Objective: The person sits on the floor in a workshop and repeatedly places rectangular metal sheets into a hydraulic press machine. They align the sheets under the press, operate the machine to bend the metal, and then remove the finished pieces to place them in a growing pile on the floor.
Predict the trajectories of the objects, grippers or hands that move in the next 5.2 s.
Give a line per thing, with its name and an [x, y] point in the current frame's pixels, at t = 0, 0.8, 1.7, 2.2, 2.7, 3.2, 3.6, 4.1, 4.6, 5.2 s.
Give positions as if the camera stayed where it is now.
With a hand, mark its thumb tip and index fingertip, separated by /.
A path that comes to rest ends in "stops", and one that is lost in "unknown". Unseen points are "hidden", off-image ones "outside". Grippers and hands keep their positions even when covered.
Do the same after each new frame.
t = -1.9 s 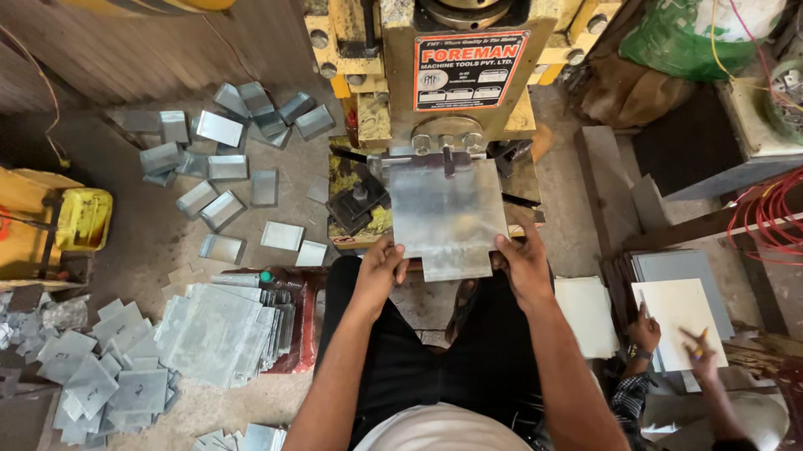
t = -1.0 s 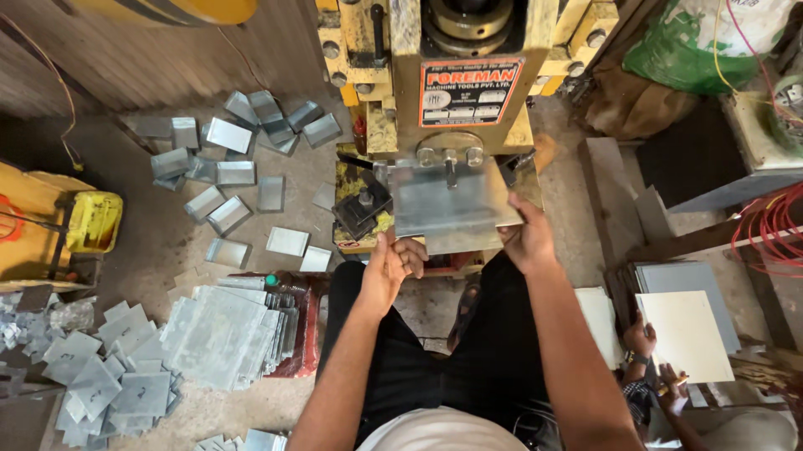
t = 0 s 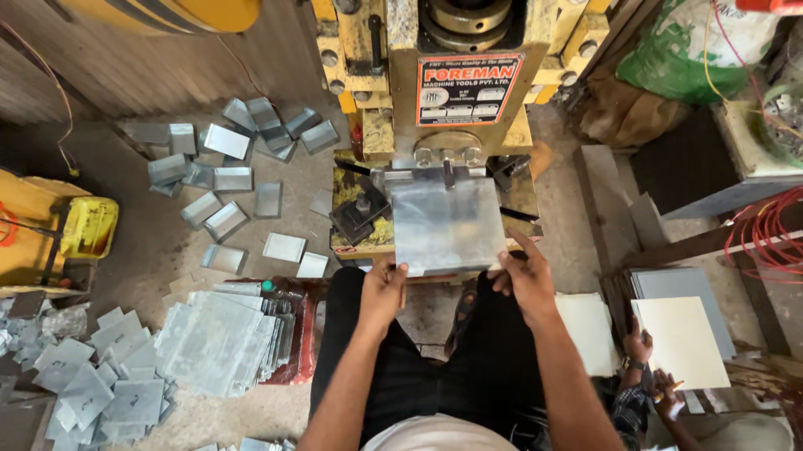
notched galvanized metal sheet: [447, 224] [448, 210] [446, 206] [451, 206] [446, 217] [450, 210] [443, 196] [443, 196] [456, 203] [382, 259]
left hand: [406, 262]/[409, 263] [363, 234]/[405, 230] [406, 238]/[407, 222] [433, 267]/[441, 280] [450, 248]/[455, 269] [409, 257]/[398, 224] [403, 232]/[389, 205] [403, 229]/[378, 230] [414, 251]/[395, 220] [358, 300]/[363, 302]
right hand: [501, 255]/[508, 232] [531, 199]/[487, 208] [463, 247]/[459, 245] [468, 247]/[467, 245] [517, 231]/[473, 230] [477, 240]/[494, 212] [465, 232]/[487, 196] [464, 229]/[493, 199] [491, 225]/[506, 203] [417, 318]/[423, 273]

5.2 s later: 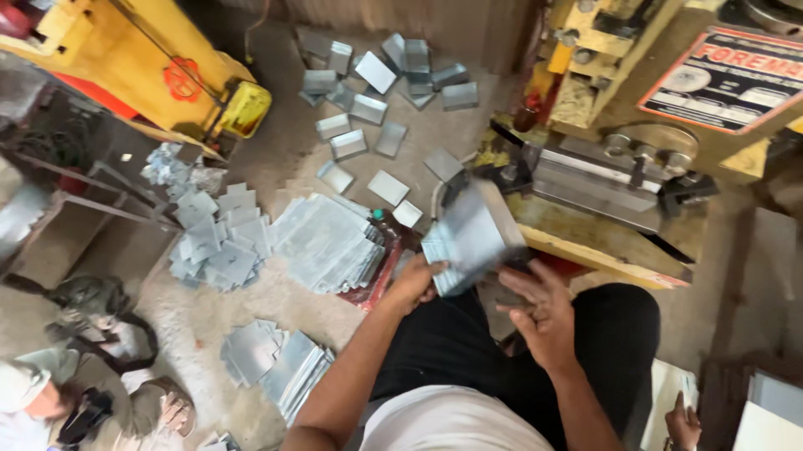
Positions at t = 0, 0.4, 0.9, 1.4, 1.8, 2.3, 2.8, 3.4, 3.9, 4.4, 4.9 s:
notched galvanized metal sheet: [473, 236] [373, 84] [371, 70] stops
notched galvanized metal sheet: [320, 241] [320, 241] [320, 241] [320, 241] [320, 241] [314, 243] [314, 247] [348, 223] [594, 249] [579, 226] [584, 222]
left hand: [447, 261]/[449, 265] [387, 227]/[360, 190] [300, 258]/[263, 267] [300, 272]/[293, 280] [292, 252]/[268, 268] [351, 291]/[343, 269] [339, 284]/[338, 278] [333, 257]/[342, 250] [546, 309]/[551, 306] [502, 236]/[504, 248] [502, 237]/[510, 219]
right hand: [512, 302]/[534, 263] [488, 306]/[482, 292] [494, 299]/[487, 290] [495, 304]/[488, 296] [491, 306]/[484, 298] [487, 305]/[481, 298] [482, 309]/[477, 300] [482, 304]/[469, 299] [611, 296]/[597, 281] [599, 274]/[622, 258] [606, 280]/[622, 264]

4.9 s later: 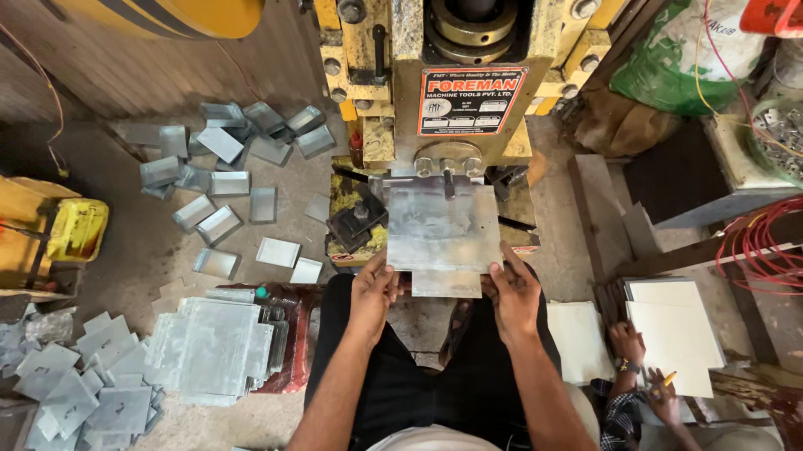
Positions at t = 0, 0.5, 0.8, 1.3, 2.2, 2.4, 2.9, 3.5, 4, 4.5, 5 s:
notched galvanized metal sheet: [443, 233] [441, 229] [443, 226] [463, 228] [434, 230] [430, 226] [437, 221] [436, 214] [447, 228] [428, 221] [437, 215]
left hand: [391, 266]/[393, 246] [384, 259]/[397, 243] [376, 253]/[397, 254] [387, 263]/[414, 250] [390, 260]/[386, 255] [386, 267]/[390, 263] [386, 261]/[397, 260] [369, 246]/[410, 258] [401, 262]/[399, 246] [392, 262]/[395, 255] [403, 258]/[404, 245]
right hand: [491, 266]/[499, 245] [500, 254]/[499, 237] [523, 243]/[502, 237] [511, 245]/[498, 235] [494, 262]/[496, 240] [483, 273]/[489, 247] [503, 252]/[493, 234] [485, 213]/[483, 223] [449, 261]/[451, 265] [441, 263]/[424, 276] [450, 261]/[445, 261]

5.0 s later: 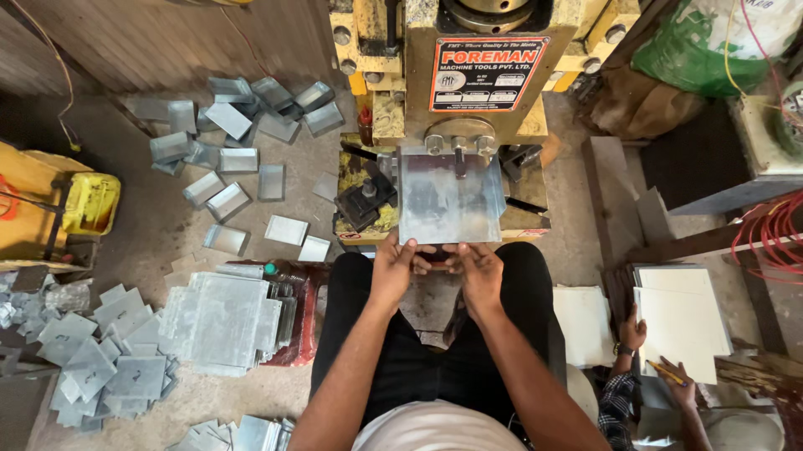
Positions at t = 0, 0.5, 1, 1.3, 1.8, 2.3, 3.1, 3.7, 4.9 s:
notched galvanized metal sheet: [449, 197] [450, 199] [450, 198] [448, 193] [464, 225] [451, 189] [452, 187] [457, 252] [218, 233]
left hand: [413, 239]/[415, 226] [416, 247]/[419, 242] [448, 263]/[443, 271] [460, 204]/[464, 225] [363, 221]/[421, 224] [412, 223]/[399, 195] [426, 218]/[395, 188] [405, 256]/[417, 273] [282, 328]/[272, 313]
right hand: [461, 244]/[456, 244] [461, 242]/[457, 249] [461, 245]/[458, 242] [498, 234]/[472, 233] [533, 224]/[525, 192] [470, 221]/[500, 181] [468, 214]/[502, 177] [508, 226]/[506, 223] [417, 299]/[408, 294]

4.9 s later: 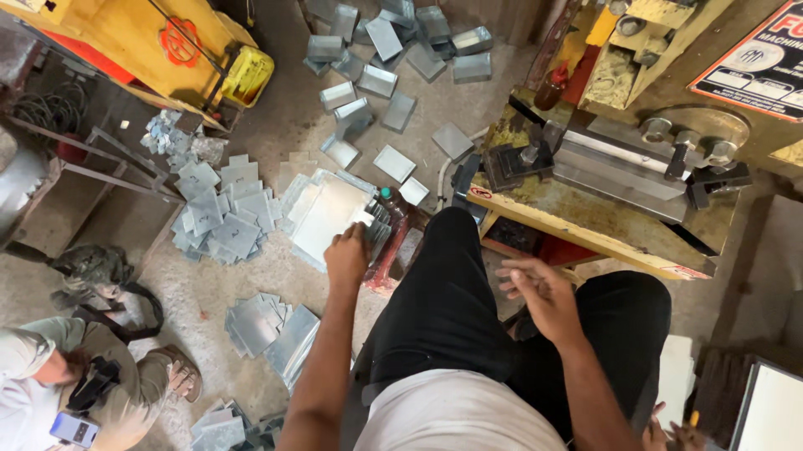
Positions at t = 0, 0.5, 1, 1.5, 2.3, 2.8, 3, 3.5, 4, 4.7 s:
notched galvanized metal sheet: [330, 219] [474, 195] [591, 214] [593, 217] [613, 194] [593, 213] [561, 212] [571, 180] [581, 180] [572, 195]
left hand: [364, 243]/[361, 225] [448, 245]/[453, 248] [557, 307]/[583, 291] [521, 222]/[520, 236] [501, 189]/[536, 206] [542, 241]/[566, 234] [544, 245]/[542, 220] [528, 198]/[529, 180] [518, 203]/[525, 202] [505, 205]/[514, 205]
right hand: [516, 273]/[505, 264] [557, 267]/[519, 253] [615, 270]/[614, 243] [626, 265]/[636, 239] [691, 260]/[657, 233] [591, 316]/[578, 277] [618, 319]/[602, 302] [632, 230]/[641, 210] [629, 242]/[646, 216] [627, 249]/[632, 228]

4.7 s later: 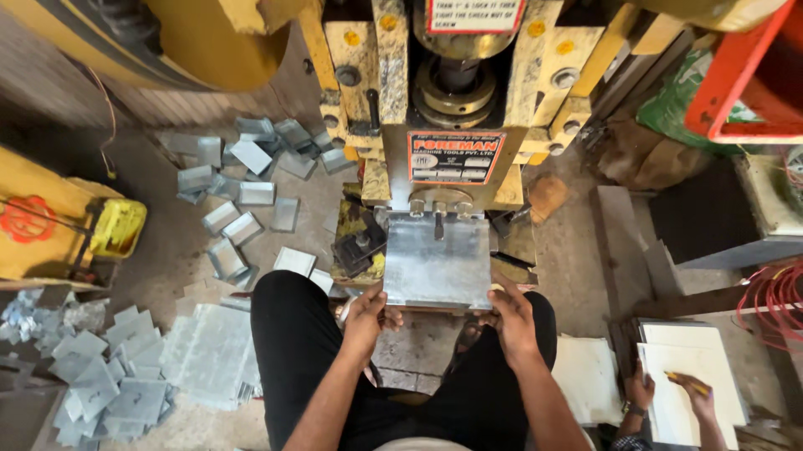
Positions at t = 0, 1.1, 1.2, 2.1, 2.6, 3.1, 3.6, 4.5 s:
notched galvanized metal sheet: [438, 261] [452, 253] [453, 253] [442, 251] [446, 251] [453, 240] [462, 298] [445, 232]
left hand: [382, 294]/[392, 290] [374, 287]/[415, 298] [382, 292]/[416, 285] [399, 287]/[402, 271] [411, 310]/[421, 305] [445, 269]/[450, 289] [410, 285]/[423, 299] [409, 267]/[390, 237]
right hand: [491, 295]/[491, 273] [494, 255]/[490, 257] [500, 264]/[495, 260] [449, 296]/[441, 299] [452, 294]/[444, 296] [469, 298]/[463, 292] [522, 274]/[492, 262] [457, 267]/[489, 239]

